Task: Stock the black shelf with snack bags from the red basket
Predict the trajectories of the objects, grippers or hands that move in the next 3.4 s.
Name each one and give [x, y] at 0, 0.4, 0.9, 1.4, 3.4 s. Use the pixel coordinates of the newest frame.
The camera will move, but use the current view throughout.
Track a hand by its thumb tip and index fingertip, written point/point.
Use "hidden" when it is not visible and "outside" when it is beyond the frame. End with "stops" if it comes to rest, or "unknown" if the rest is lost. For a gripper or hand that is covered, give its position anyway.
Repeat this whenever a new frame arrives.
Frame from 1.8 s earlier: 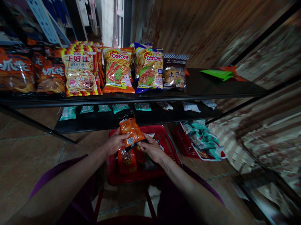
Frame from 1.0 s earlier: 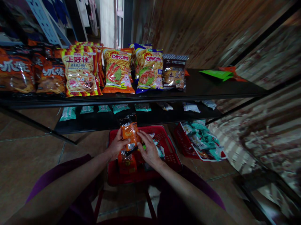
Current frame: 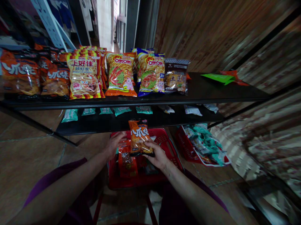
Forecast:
orange and black snack bag: [140, 137] [132, 143] [128, 138] [131, 137] [33, 83]
left hand: [125, 132]/[126, 133] [126, 135]/[130, 136] [123, 131]/[124, 132] [125, 128]/[126, 130] [29, 85]/[28, 79]
right hand: [145, 144]/[143, 140] [139, 147]/[135, 143] [136, 149]/[137, 147] [135, 151]/[137, 149] [43, 98]/[52, 99]

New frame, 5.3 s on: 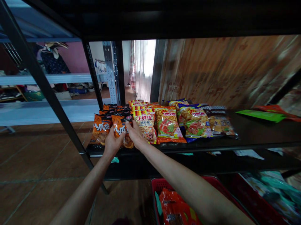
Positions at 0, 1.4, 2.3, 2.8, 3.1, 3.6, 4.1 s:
left hand: [124, 132]/[119, 126] [121, 131]/[113, 120] [129, 135]/[120, 122] [129, 134]/[121, 121] stops
right hand: [127, 121]/[126, 120] [124, 124]/[130, 115] [128, 119]/[126, 111] unknown

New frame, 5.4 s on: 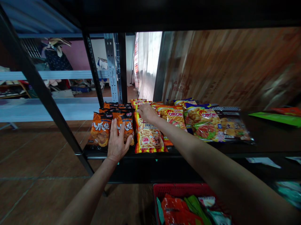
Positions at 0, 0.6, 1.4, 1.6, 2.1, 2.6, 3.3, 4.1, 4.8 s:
left hand: [130, 136]/[125, 123] [131, 137]/[128, 123] [136, 142]/[128, 123] [135, 141]/[129, 124] [135, 141]/[129, 124] [131, 138]/[130, 124] [138, 144]/[130, 125] [137, 143]/[131, 126] [137, 140]/[131, 124]
right hand: [138, 110]/[140, 113] [137, 105]/[139, 106] [139, 106]/[141, 109] [139, 107]/[141, 110] [137, 110]/[139, 112] [140, 110]/[141, 112] [140, 106]/[141, 107] [132, 106]/[133, 110] [125, 100]/[130, 110]

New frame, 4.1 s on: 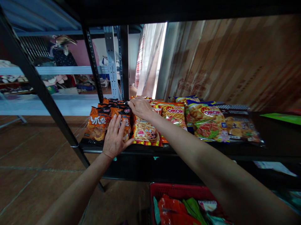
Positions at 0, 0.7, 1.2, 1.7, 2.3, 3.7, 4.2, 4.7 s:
left hand: [133, 138]/[126, 120] [133, 135]/[127, 118] [127, 131]/[128, 118] [128, 131]/[125, 117] [127, 131]/[124, 117] [96, 143]/[89, 132] [99, 142]/[93, 132] [102, 140]/[98, 130]
right hand: [129, 101]/[131, 105] [122, 94]/[129, 105] [120, 102]/[128, 107] [122, 105]/[125, 109] [126, 104]/[128, 109] [105, 107]/[104, 107] [106, 108]/[105, 108] unknown

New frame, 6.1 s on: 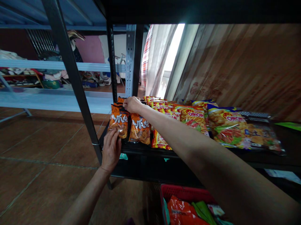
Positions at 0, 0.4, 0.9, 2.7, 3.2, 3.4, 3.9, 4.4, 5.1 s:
left hand: [119, 140]/[121, 131] [120, 137]/[121, 131] [122, 135]/[114, 123] unknown

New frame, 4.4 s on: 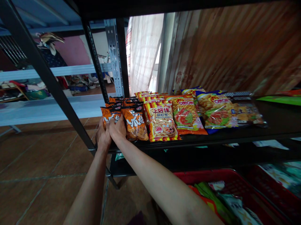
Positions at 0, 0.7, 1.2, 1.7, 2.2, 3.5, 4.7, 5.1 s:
left hand: [107, 121]/[104, 117] [104, 123]/[103, 119] [105, 123]/[104, 119] [104, 124]/[100, 118] [111, 128]/[109, 119] [139, 150]/[136, 139] [139, 148]/[135, 135] [140, 148]/[136, 135]
right hand: [113, 118]/[121, 114] [110, 127]/[120, 116] [111, 126]/[118, 116] [110, 131]/[116, 119] [136, 141]/[137, 124] [140, 132]/[138, 120] [135, 128]/[139, 114] [136, 130]/[139, 114]

